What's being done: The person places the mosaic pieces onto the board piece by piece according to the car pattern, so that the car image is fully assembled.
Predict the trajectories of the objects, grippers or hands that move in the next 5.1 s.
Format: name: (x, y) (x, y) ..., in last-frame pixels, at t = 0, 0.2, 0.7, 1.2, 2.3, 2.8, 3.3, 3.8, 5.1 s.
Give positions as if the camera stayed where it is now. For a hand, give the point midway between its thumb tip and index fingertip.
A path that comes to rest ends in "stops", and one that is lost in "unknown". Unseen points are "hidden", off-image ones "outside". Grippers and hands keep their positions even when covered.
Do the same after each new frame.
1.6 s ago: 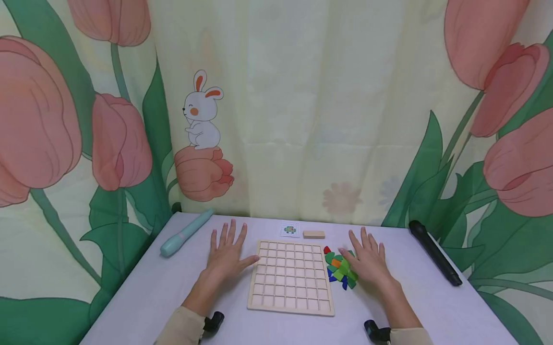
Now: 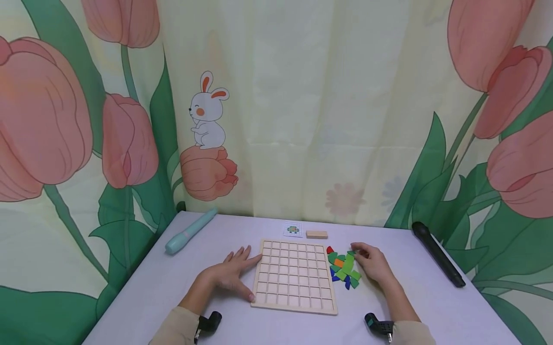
dark green quarter-circle tile: (351, 253) (353, 253) (356, 249) (329, 239) (286, 255) (282, 260) stops
right hand: (357, 251) (358, 251) (358, 249) (333, 238) (289, 256) (285, 260) (286, 261) (295, 250) (349, 247)

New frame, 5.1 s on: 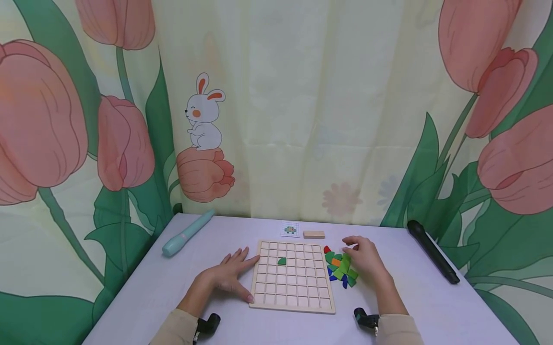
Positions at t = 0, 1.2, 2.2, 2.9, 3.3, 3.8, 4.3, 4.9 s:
light green square tile: (347, 259) (346, 256) (328, 236) (299, 249) (293, 255) (291, 258) stops
right hand: (345, 246) (347, 255) (333, 237) (302, 250) (296, 257) (293, 260) (292, 261) (295, 256)

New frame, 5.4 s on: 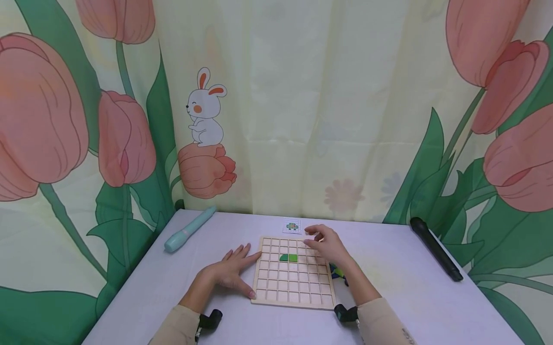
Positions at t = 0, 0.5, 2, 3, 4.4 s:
dark green quarter-circle tile: hidden hidden (340, 252) (340, 251) (325, 237)
right hand: (308, 237) (324, 233) (342, 253) (343, 253) (326, 239)

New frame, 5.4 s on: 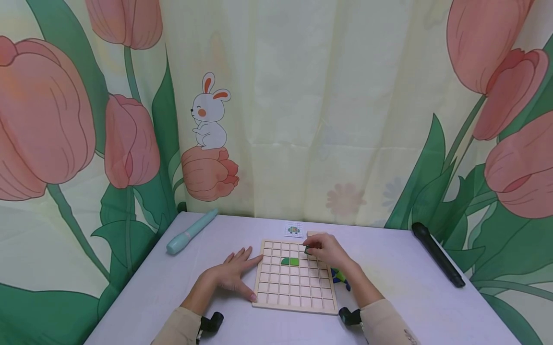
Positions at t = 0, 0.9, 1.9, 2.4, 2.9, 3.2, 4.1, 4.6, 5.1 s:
dark green quarter-circle tile: (307, 250) (302, 261) stops
right hand: (308, 250) (303, 261) (303, 264) (307, 253) (322, 245) (329, 246) (336, 256) stops

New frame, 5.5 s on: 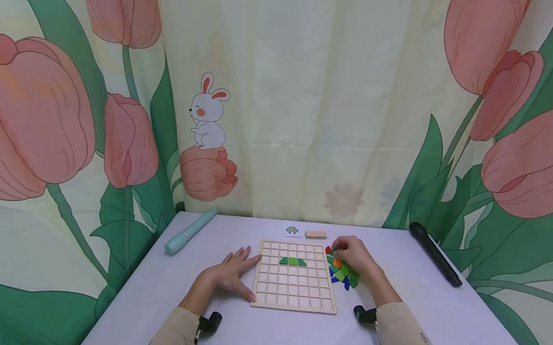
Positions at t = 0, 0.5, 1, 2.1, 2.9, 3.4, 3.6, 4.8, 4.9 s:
dark green quarter-circle tile: (334, 252) (324, 246) (308, 245) (283, 257) (274, 266) stops
right hand: (335, 252) (327, 245) (309, 246) (286, 257) (276, 267) (276, 269) (276, 269) (280, 261) (282, 259)

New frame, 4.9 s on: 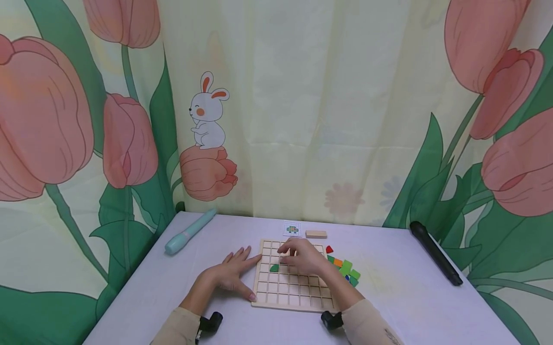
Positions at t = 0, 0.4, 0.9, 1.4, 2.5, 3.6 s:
right hand: (282, 258) (298, 250) (317, 243) (336, 246) (347, 263) (348, 257)

